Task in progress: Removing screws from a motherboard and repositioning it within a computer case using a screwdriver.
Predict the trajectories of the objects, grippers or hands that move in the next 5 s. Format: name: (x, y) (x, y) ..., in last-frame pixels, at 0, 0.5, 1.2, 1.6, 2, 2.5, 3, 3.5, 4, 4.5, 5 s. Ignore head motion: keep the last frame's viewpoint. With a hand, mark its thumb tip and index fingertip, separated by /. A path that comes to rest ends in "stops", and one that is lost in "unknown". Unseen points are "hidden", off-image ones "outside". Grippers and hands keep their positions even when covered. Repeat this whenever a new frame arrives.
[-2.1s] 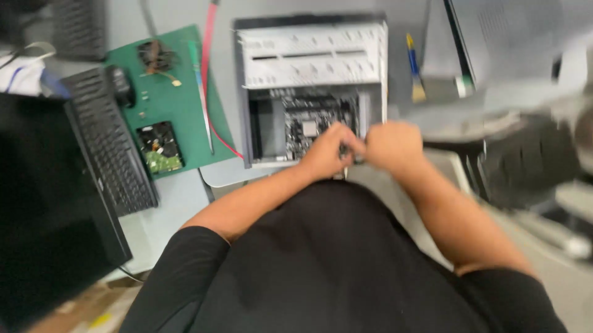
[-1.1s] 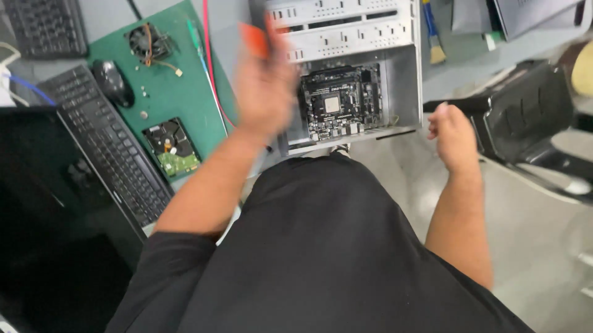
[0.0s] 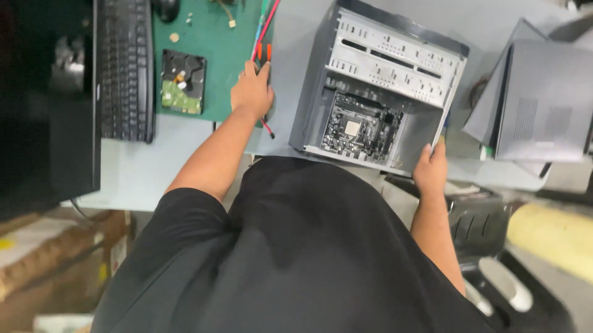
hard disk drive: (183, 82) (183, 82) (191, 68) (271, 74) (330, 101) (350, 96) (193, 85) (190, 104) (192, 66) (196, 74) (197, 74)
left hand: (269, 88)/(267, 66) (233, 80)/(222, 67) (204, 69)/(166, 44) (241, 58)/(306, 55) (338, 125)/(352, 84) (365, 143)/(341, 55) (201, 88)/(203, 81) (131, 74)/(200, 101) (206, 65)/(183, 65) (216, 92)/(173, 56) (215, 2)/outside
right hand: (429, 143)/(430, 144) (427, 147)/(429, 145) (419, 146)/(425, 140) (417, 145)/(424, 145) (411, 141)/(420, 130) (334, 150)/(340, 98) (249, 97)/(250, 95) (197, 105)/(196, 86) (222, 115)/(217, 92) (337, 108)/(330, 111) (410, 173)/(405, 174)

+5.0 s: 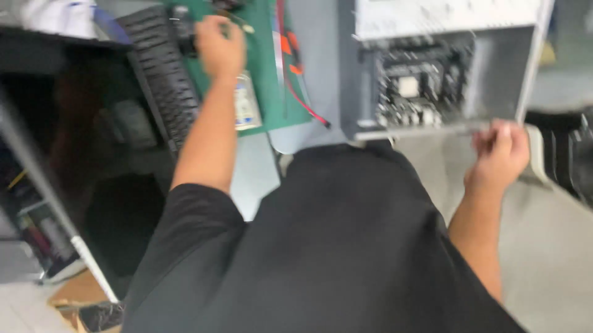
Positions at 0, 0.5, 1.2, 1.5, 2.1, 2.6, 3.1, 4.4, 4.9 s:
CPU cooler fan: (225, 6) outside (405, 82) (438, 80) (423, 67) (411, 82) (410, 78) (413, 83) (415, 80)
left hand: (230, 27)/(227, 23) (238, 15)/outside (390, 113)/(415, 64) (437, 105)/(453, 52) (442, 79)/(410, 67) (414, 87)/(410, 82) (401, 81)/(391, 70) (399, 76)/(395, 80) (400, 73)/(399, 77)
right hand: (504, 128)/(498, 131) (486, 128)/(474, 128) (474, 97)/(447, 62) (450, 77)/(446, 61) (436, 70)/(435, 62) (432, 80)/(429, 79) (431, 82)/(429, 72) (440, 80)/(434, 68) (439, 80)/(434, 65)

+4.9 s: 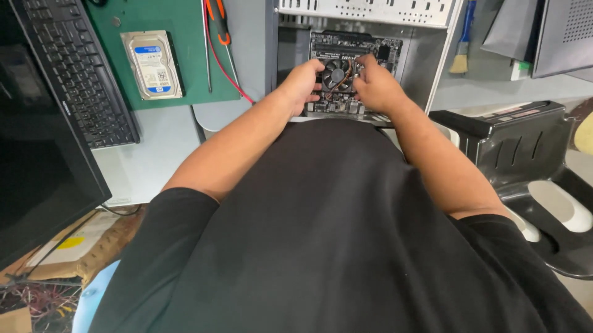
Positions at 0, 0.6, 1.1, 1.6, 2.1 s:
CPU cooler fan: (337, 75) (340, 76) (348, 75) stops
left hand: (320, 66)/(324, 68) (324, 59)/(331, 66) (334, 90)/(349, 55) (331, 81)/(345, 61) (330, 77)/(346, 56)
right hand: (358, 79)/(358, 62) (360, 84)/(363, 77) (365, 82)/(361, 76) (366, 79)/(365, 72) (361, 80)/(361, 75)

